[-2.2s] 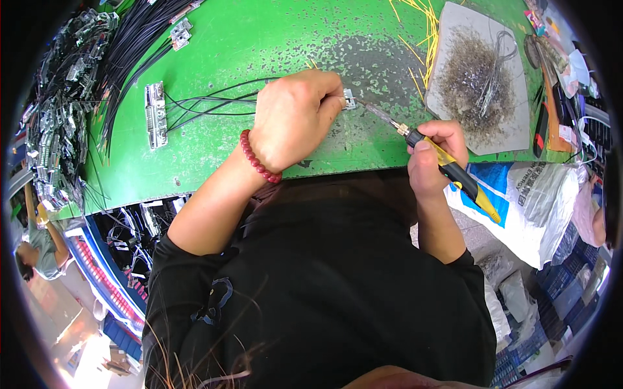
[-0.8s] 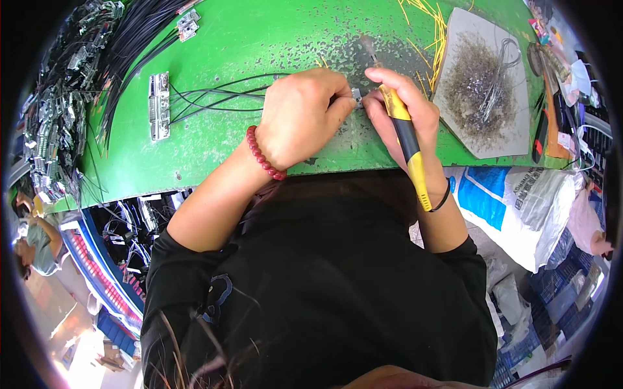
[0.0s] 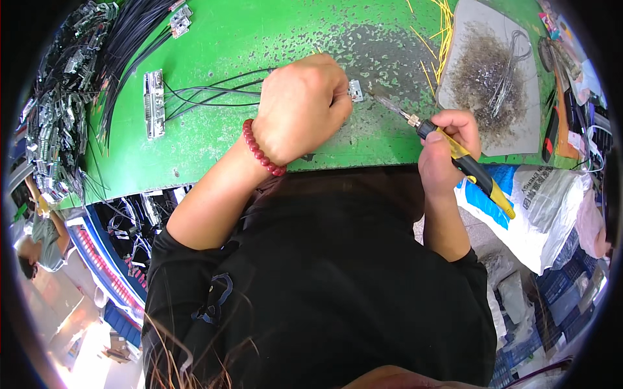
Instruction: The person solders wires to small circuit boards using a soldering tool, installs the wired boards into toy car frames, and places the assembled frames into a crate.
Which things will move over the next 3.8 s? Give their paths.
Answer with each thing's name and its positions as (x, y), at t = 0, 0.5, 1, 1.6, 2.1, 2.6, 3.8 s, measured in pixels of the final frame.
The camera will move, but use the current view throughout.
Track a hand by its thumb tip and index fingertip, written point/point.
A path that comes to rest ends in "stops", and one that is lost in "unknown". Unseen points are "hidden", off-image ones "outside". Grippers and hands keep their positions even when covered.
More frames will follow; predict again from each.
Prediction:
yellow and black soldering iron: (456, 154) (448, 155) (447, 156) (450, 155) (448, 155) (441, 135) (451, 136)
right hand: (427, 129)/(438, 118) (416, 135)/(428, 124) (414, 135)/(428, 124) (418, 133)/(431, 124) (416, 132)/(429, 124) (403, 112)/(411, 83) (420, 116)/(425, 106)

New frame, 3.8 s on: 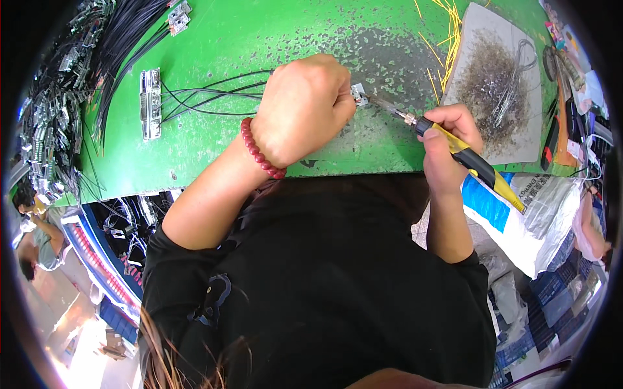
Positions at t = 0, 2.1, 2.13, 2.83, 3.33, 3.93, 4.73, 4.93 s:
yellow and black soldering iron: (455, 148) (453, 163) (451, 160) (459, 162) (462, 170) (526, 73) outside (415, 14)
small circuit board with wires and chrome part: (358, 94) (366, 109) (364, 110) (360, 114) stops
black toy car frame: hidden hidden hidden hidden hidden (433, 199) (310, 6) (293, 10)
left hand: (339, 94)/(337, 94) (350, 112)/(343, 111) (351, 113)/(343, 112) unknown
right hand: (425, 126)/(431, 116) (429, 124)/(434, 99) (431, 124)/(435, 100) (435, 135)/(443, 117) (448, 138)/(457, 119) (491, 50)/(520, 34) outside outside

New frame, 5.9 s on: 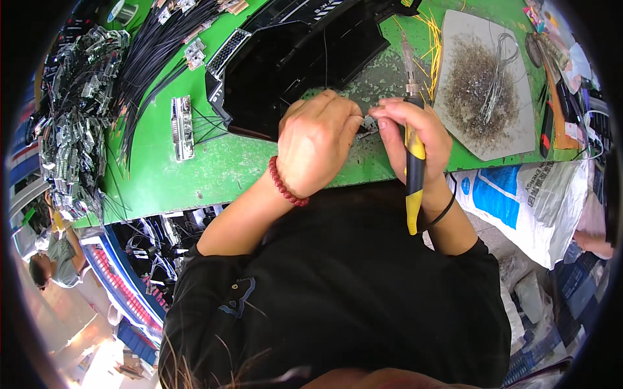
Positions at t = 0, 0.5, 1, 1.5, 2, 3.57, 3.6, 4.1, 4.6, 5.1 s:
yellow and black soldering iron: (415, 141) (423, 137) (409, 147) (409, 147) (415, 145) (399, 140) (407, 141) (411, 131) (392, 137) (393, 136)
right hand: (385, 118)/(392, 104) (384, 116)/(394, 95) (380, 127)/(386, 118) (378, 127)/(380, 122) (381, 125)/(390, 109) (375, 120)/(379, 106) (378, 117)/(383, 104) (376, 113)/(380, 85) (372, 133)/(368, 105) (372, 132)/(374, 101)

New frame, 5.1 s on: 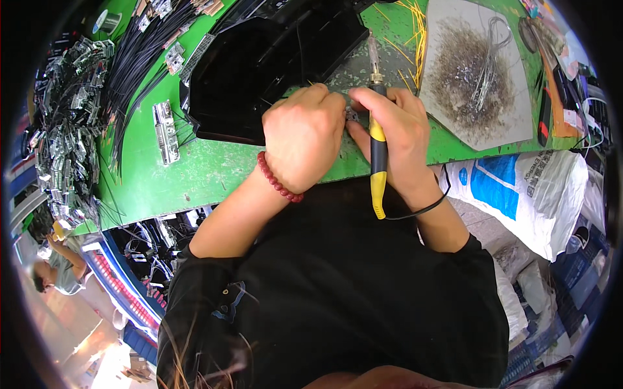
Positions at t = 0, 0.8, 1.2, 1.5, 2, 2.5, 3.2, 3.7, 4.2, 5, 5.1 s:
yellow and black soldering iron: (378, 128) (522, 185) (522, 183) (484, 170) (436, 158) (439, 159) (443, 159) (444, 151) (436, 153) (491, 179) (509, 184)
right hand: (356, 124)/(353, 92) (513, 155)/(516, 147) (511, 155)/(514, 148) (468, 153)/(468, 141) (405, 144)/(412, 134) (411, 146)/(419, 133) (418, 148)/(425, 134) (413, 141)/(420, 124) (405, 142)/(411, 128) (474, 163)/(477, 153) (496, 164)/(498, 154)

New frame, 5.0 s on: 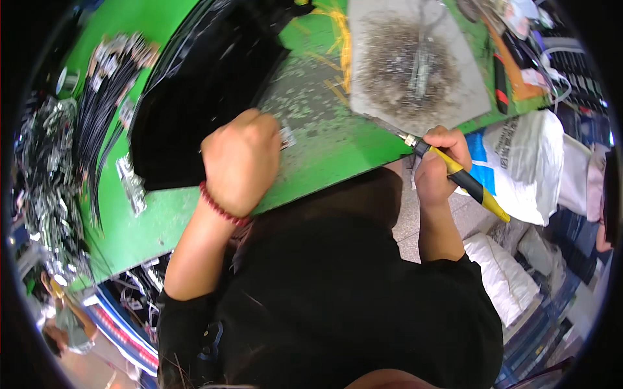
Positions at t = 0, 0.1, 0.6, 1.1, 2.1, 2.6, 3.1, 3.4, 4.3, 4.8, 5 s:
yellow and black soldering iron: (448, 165) (471, 165) (477, 155) (396, 165) (385, 164) (343, 160) (337, 132) (320, 151) (363, 175) (380, 157) (384, 151)
small circuit board with wires and chrome part: (287, 137) (286, 138) (286, 135) (289, 136) (289, 136) (286, 134) (295, 127) (286, 116) stops
left hand: (271, 133)/(267, 138) (271, 134)/(267, 139) (272, 132)/(268, 137) (277, 132)/(273, 138) (280, 132)/(275, 141) (272, 133)/(268, 135) (283, 139)/(279, 133) (254, 132)/(271, 110) (293, 151)/(299, 135) (301, 156)/(300, 152) (304, 159)/(303, 154)
right hand: (425, 154)/(427, 143) (452, 148)/(452, 138) (463, 134)/(465, 129) (360, 155)/(367, 142) (354, 155)/(360, 142) (307, 139)/(308, 117) (307, 123)/(307, 102) (313, 142)/(299, 129) (319, 161)/(326, 146) (323, 160)/(342, 112) (325, 160)/(342, 105)

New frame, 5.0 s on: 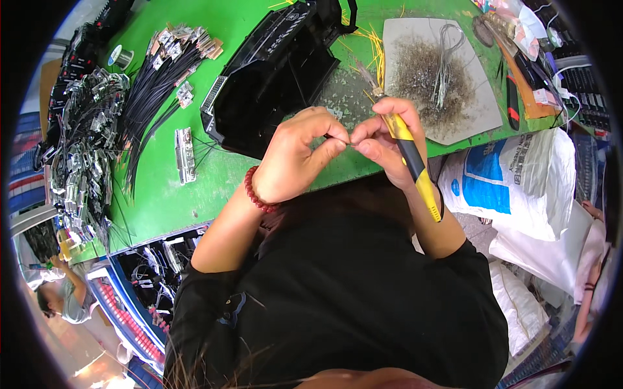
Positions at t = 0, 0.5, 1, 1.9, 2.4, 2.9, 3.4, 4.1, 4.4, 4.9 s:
yellow and black soldering iron: (406, 143) (398, 142) (398, 144) (378, 155) (421, 153) (411, 162) (413, 163) (409, 164) (417, 160) (393, 150)
left hand: (343, 145)/(342, 141) (340, 146)/(340, 141) (338, 146)/(338, 141) (333, 142)/(333, 137) (326, 128)/(327, 123) (326, 129)/(328, 123) (327, 128)/(328, 124) (327, 127)/(329, 125) (327, 127)/(330, 124) (324, 125)/(323, 121)
right hand: (360, 148)/(374, 106) (355, 154)/(371, 111) (355, 150)/(368, 113) (352, 145)/(357, 127) (405, 144)/(394, 122) (384, 156)/(390, 142) (387, 156)/(396, 144) (381, 158)/(388, 145) (393, 158)/(401, 144) (362, 137)/(357, 117)

